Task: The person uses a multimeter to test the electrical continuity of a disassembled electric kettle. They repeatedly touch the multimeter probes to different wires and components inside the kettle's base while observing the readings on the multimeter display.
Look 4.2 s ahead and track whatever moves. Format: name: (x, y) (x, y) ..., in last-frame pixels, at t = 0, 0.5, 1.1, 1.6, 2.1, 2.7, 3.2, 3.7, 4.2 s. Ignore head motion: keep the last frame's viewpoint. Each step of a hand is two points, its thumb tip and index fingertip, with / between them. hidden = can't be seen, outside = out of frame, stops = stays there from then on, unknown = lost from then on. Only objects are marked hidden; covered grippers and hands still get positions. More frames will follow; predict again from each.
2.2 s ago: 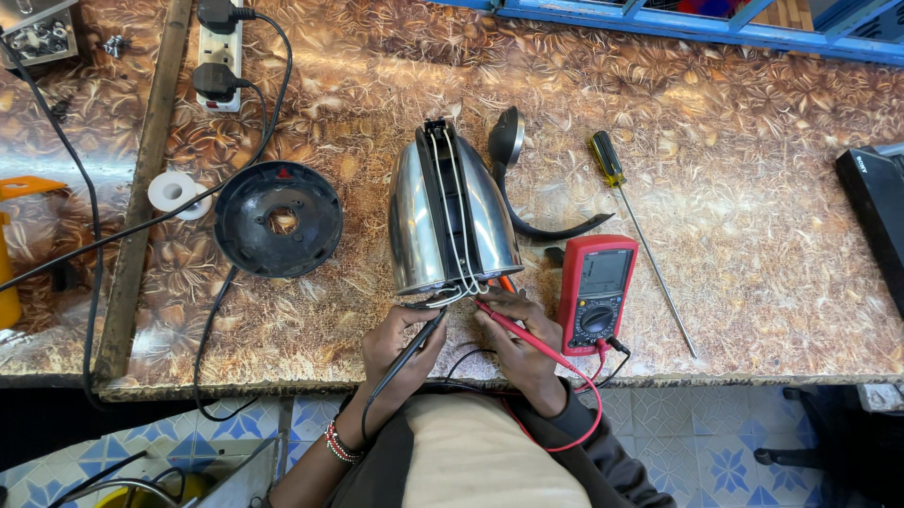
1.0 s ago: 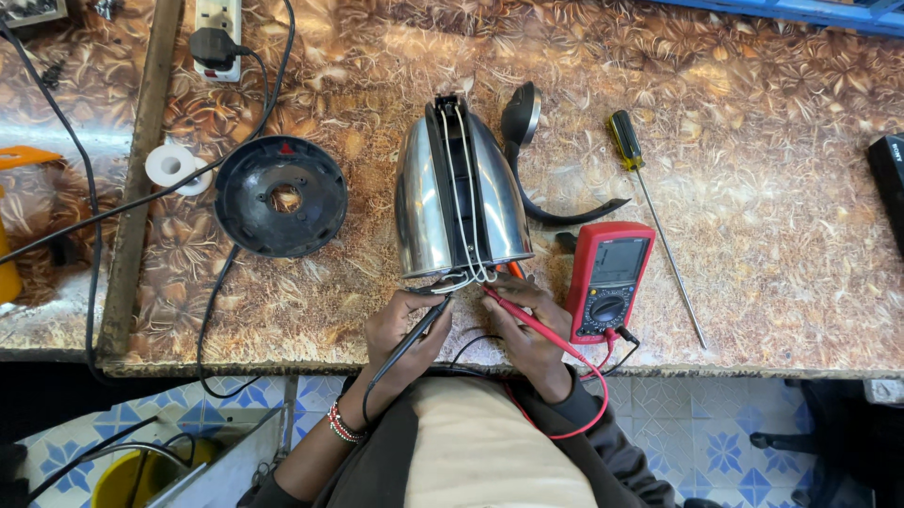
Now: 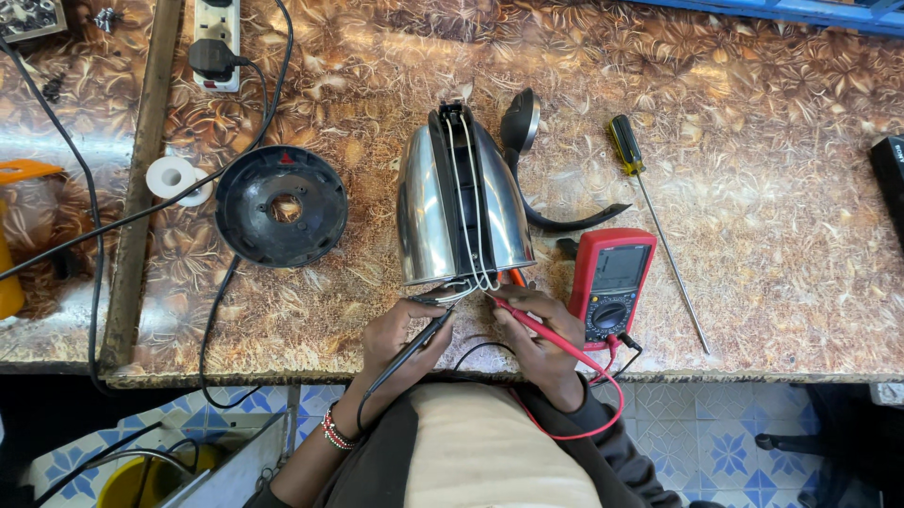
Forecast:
stainless steel electric kettle: (463, 202) (463, 202) (442, 157) (428, 190) (427, 216) (427, 207) stops
black multimeter probe: (417, 344) (358, 309) (378, 280) (388, 308) (399, 364) (391, 356) (392, 353) (392, 355) (399, 363)
red multimeter probe: (541, 330) (580, 294) (513, 307) (503, 329) (541, 333) (534, 339) (527, 343) (526, 348) (520, 360)
left hand: (448, 319)/(439, 307) (400, 281)/(384, 266) (431, 261)/(415, 243) (443, 288)/(428, 278) (450, 344)/(425, 328) (437, 331)/(411, 321) (435, 329)/(408, 325) (437, 323)/(410, 322) (442, 325)/(415, 329)
right hand: (494, 310)/(511, 304) (557, 260)/(541, 224) (470, 280)/(477, 268) (465, 296)/(470, 288) (523, 322)/(508, 280) (501, 326)/(514, 312) (494, 338)/(505, 321) (483, 331)/(496, 317) (479, 331)/(497, 320)

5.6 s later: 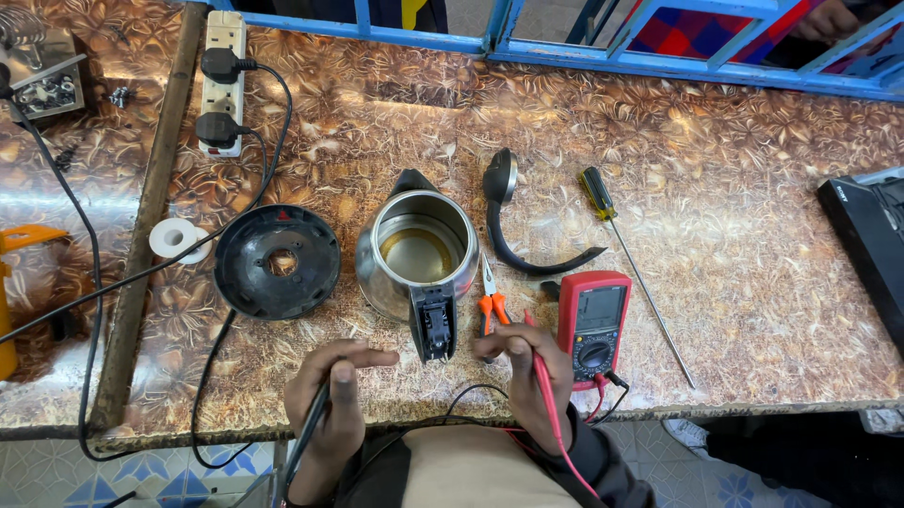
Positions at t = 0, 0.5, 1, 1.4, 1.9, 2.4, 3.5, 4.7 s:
stainless steel electric kettle: (418, 257) (420, 262) (451, 284) (439, 300) (442, 265) (443, 256) (440, 250) (428, 249)
black multimeter probe: (314, 416) (384, 403) (380, 402) (385, 400) (370, 361) (351, 363) (403, 398) (405, 384)
red multimeter probe: (544, 381) (484, 384) (536, 360) (530, 329) (553, 349) (580, 326) (524, 337) (516, 383)
left hand: (344, 367)/(361, 345) (434, 370)/(426, 348) (450, 399)/(420, 358) (442, 381)/(420, 361) (409, 332)/(404, 320) (403, 324)/(382, 308) (431, 374)/(418, 357) (435, 358)/(417, 353)
right hand: (517, 347)/(497, 331) (436, 371)/(449, 340) (475, 350)/(465, 335) (480, 317)/(483, 281) (538, 342)/(514, 288) (593, 318)/(555, 297) (491, 325)/(497, 300) (494, 365)/(483, 337)

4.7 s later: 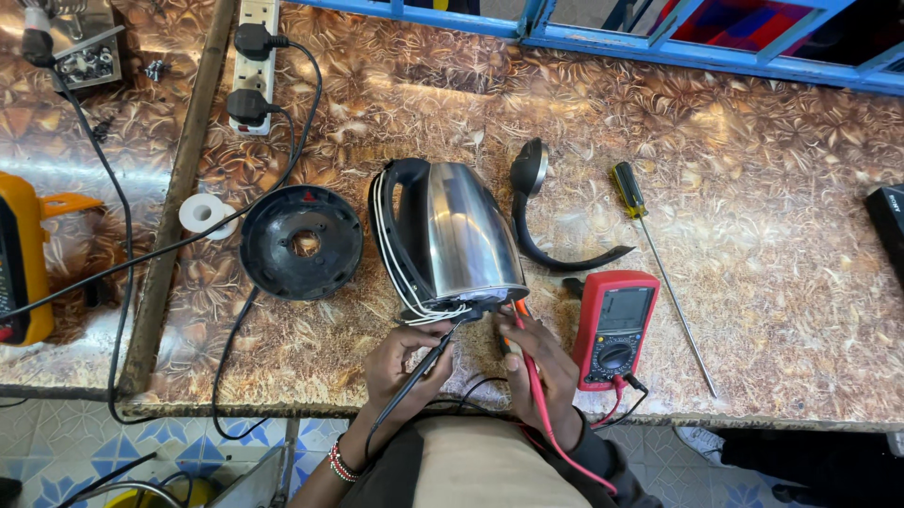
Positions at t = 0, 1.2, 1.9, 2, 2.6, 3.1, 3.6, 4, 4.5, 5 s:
stainless steel electric kettle: (452, 237) (457, 232) (467, 226) stops
red multimeter probe: (534, 378) (542, 358) (533, 365) (532, 364) (529, 360) (528, 361) (528, 360) (529, 359) (528, 360) (543, 370)
right hand: (513, 358)/(503, 329) (525, 339)/(505, 310) (499, 345)/(512, 330) (497, 343)/(506, 328) (490, 339)/(500, 328) (490, 341)/(500, 329) (491, 339)/(500, 328) (490, 339)/(499, 329) (494, 336)/(501, 328) (513, 346)/(505, 331)

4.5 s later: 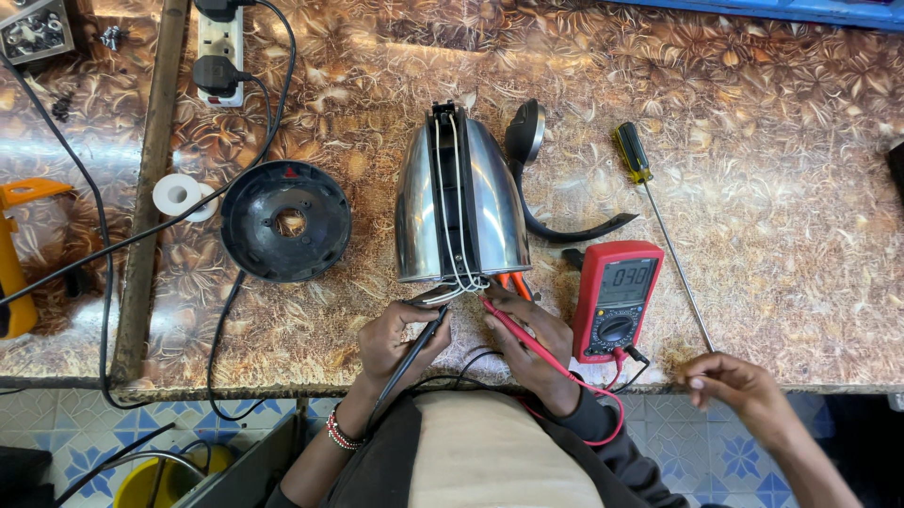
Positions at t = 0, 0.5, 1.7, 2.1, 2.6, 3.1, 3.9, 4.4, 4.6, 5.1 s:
red multimeter probe: (525, 339) (541, 350) (517, 276) (511, 272) (516, 275) (512, 272) (520, 292) (528, 292) (550, 292) (575, 310)
left hand: (437, 329)/(425, 315) (446, 323)/(428, 316) (450, 324)/(429, 311) (447, 323)/(431, 309) (441, 318)/(428, 308) (445, 317)/(432, 308) stops
right hand: (490, 316)/(497, 307) (509, 327)/(501, 310) (484, 294)/(492, 246) (481, 292)/(483, 244) (485, 291)/(490, 243) (480, 289)/(484, 243) (496, 304)/(491, 263) (504, 305)/(500, 261) (527, 286)/(525, 256) (565, 321)/(577, 264)

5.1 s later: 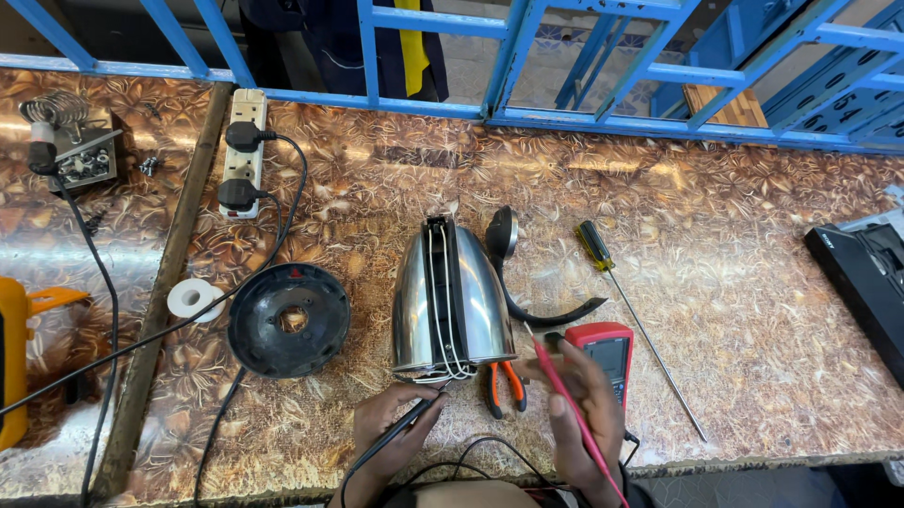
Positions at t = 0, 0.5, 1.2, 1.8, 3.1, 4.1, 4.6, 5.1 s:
stainless steel electric kettle: (451, 301) (448, 295) (426, 296) (424, 293) (445, 292) stops
black multimeter probe: (404, 422) (409, 422) (393, 420) (380, 418) (388, 419) (393, 419) stops
red multimeter probe: (559, 388) (520, 409) (504, 400) (498, 407) (508, 427) stops
left hand: (444, 401)/(434, 391) (451, 400)/(441, 389) (440, 398)/(427, 387) (427, 400)/(413, 388) (430, 398)/(417, 389) (435, 400)/(425, 389) stops
right hand: (552, 399)/(557, 346) (508, 416)/(490, 377) (503, 425)/(501, 353) (491, 415)/(476, 375) (465, 405)/(475, 395) stops

